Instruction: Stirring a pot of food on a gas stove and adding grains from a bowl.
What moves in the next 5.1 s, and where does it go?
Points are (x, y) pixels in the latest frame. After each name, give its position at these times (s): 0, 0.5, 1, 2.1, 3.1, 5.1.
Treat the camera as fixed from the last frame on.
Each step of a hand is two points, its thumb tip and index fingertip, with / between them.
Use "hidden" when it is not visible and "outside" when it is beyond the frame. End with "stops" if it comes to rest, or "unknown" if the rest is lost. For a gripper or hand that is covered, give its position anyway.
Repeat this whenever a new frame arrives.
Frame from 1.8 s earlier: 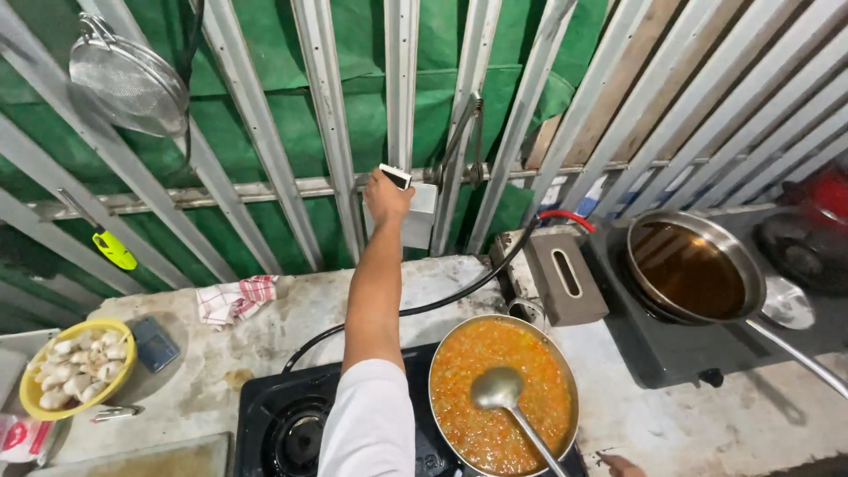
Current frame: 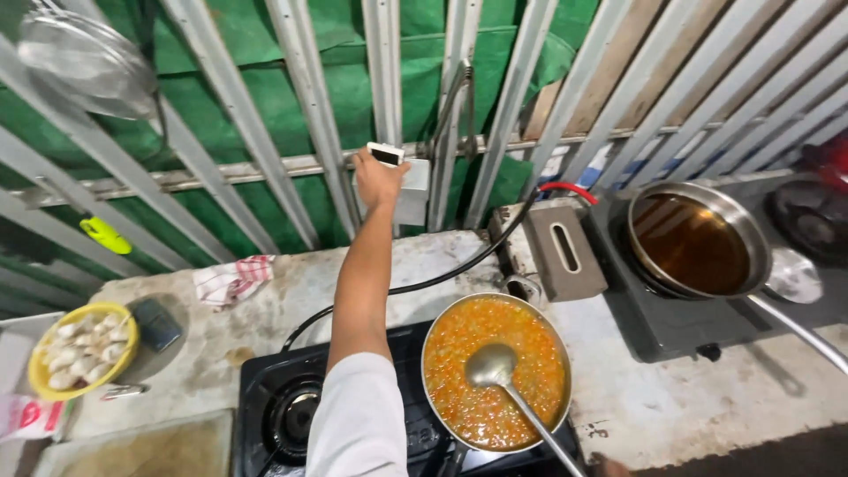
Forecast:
long steel ladle: (527, 412) (558, 386) (564, 434) (592, 392) (563, 427) (632, 466)
left hand: (410, 164)/(371, 153) (403, 178)/(351, 159) (443, 471)/outside outside outside outside

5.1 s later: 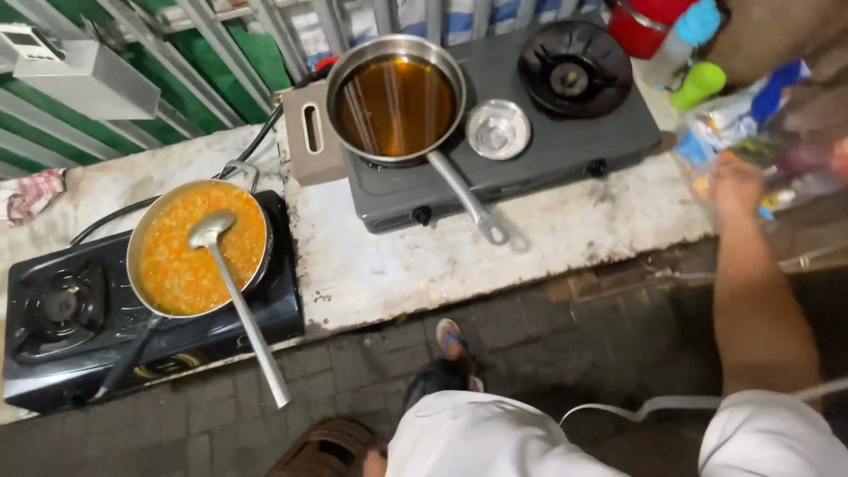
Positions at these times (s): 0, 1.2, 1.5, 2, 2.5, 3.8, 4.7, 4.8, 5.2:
small steel bowl: (498, 130) (576, 221) stops
blue and white flour bag: (745, 113) (822, 68) (721, 191) (693, 239) (672, 224) (658, 212) (659, 216) (658, 213) (652, 209)
left hand: (385, 439)/(393, 441) (572, 235)/(569, 239) (581, 247)/(577, 267) (692, 230)/(667, 232) (685, 220)/(667, 239) (678, 198)/(654, 221) (675, 197)/(656, 220) (676, 195)/(657, 217) (666, 199)/(646, 221)
right hand: (714, 165)/(717, 167) outside (764, 178)/(760, 154) (655, 218)/(674, 213) (619, 201)/(622, 195) (607, 196)/(607, 190) (603, 189)/(600, 183) stops

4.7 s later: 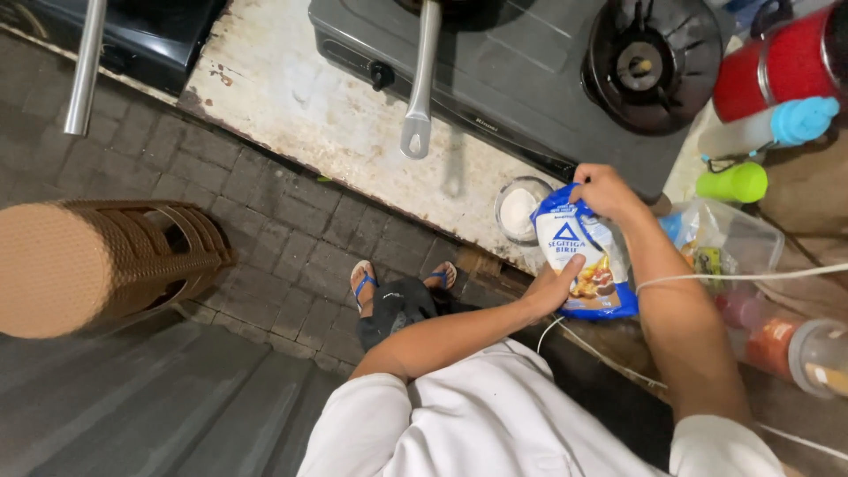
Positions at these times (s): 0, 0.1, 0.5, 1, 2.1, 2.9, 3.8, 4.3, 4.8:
blue and white flour bag: (582, 252) (583, 248) (583, 241) (581, 248) (587, 244) (569, 258) outside (776, 222) (724, 219)
left hand: (606, 241)/(577, 253) (607, 240)/(579, 251) (596, 237)/(569, 247) (595, 233)/(572, 245) (591, 234)/(568, 247) (569, 271)/(542, 245) (446, 247)/(435, 247) (434, 248)/(419, 241) (385, 265)/(374, 263)
right hand: (570, 194)/(574, 186) (571, 197)/(574, 189) (570, 193)/(572, 185) (568, 192)/(571, 185) (577, 199)/(581, 192) (599, 242)/(610, 240) outside unknown

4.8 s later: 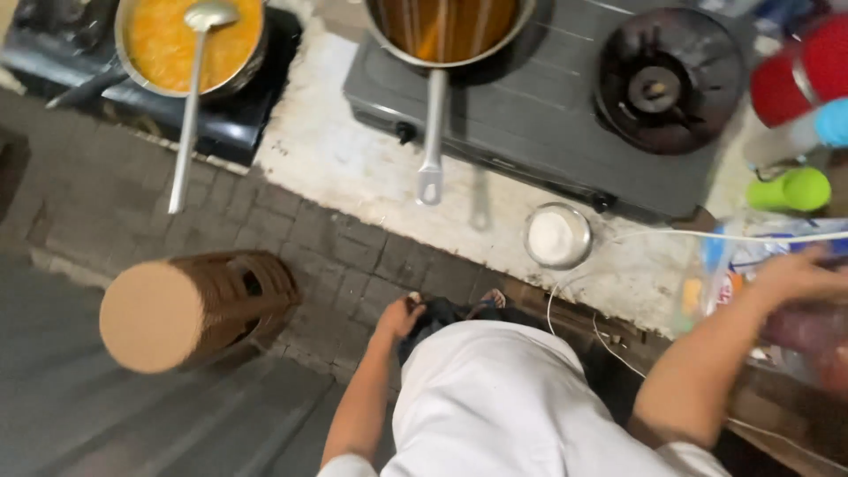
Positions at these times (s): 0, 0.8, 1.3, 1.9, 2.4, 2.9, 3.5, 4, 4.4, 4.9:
long steel ladle: (192, 103) (192, 103) (192, 103) (80, 86) (53, 52) (30, 36) (19, 28) (13, 38) (18, 39) (29, 34)
small steel bowl: (558, 236) (507, 266) (346, 191) (286, 55) outside outside (136, 1) outside outside outside
left hand: (425, 305)/(415, 303) (352, 345)/(353, 354) (201, 182)/(182, 179) (1, 163)/(10, 149) outside outside outside outside outside outside
right hand: (833, 253)/outside (527, 277)/(526, 273) (368, 210)/(375, 205) (316, 90)/(313, 101) (231, 29)/(230, 40) outside (176, 26)/(188, 30) (171, 14)/(172, 30) outside (208, 14)/(219, 29)

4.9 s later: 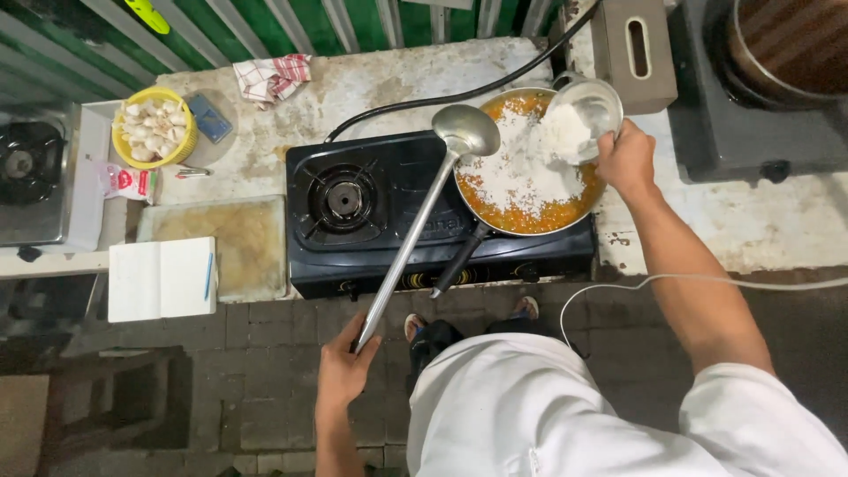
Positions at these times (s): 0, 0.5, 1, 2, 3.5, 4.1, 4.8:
long steel ladle: (415, 231) (426, 236) (414, 239) (474, 212) (547, 204) (591, 214) (618, 205)
small steel bowl: (583, 121) (607, 105) (536, 107) (610, 116) (674, 219) stops
left hand: (376, 338)/(367, 313) (384, 338)/(373, 312) (377, 348)/(367, 322) (436, 309)/(425, 282) (565, 299)/(537, 242) (670, 366)/(658, 268) (458, 281)/(432, 262)
right hand: (610, 133)/(612, 143) (636, 115)/(648, 125) (566, 118)/(563, 129) (630, 137)/(628, 152) (618, 200)/(633, 203) (653, 271)/(608, 245) (632, 240)/(630, 210)

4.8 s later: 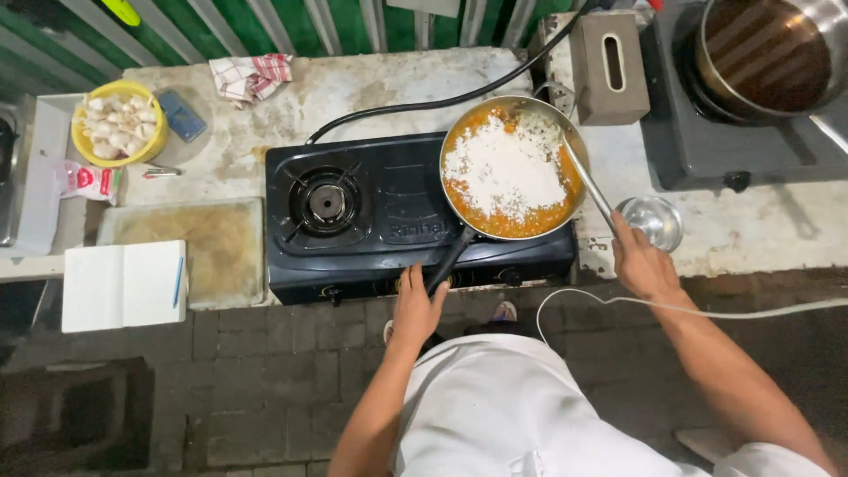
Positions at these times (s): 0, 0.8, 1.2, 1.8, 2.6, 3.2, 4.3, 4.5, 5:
long steel ladle: (603, 208) (588, 212) (595, 223) (611, 250) (576, 252) (605, 249) (606, 204) (627, 229) (615, 250)
right hand: (615, 242)/(613, 213) (606, 252)/(599, 220) (621, 258)/(609, 226) (618, 261)/(607, 238) (601, 276)/(586, 252) (612, 264)/(606, 238) (634, 255)/(624, 219) (646, 268)/(639, 224) (641, 296)/(632, 254)

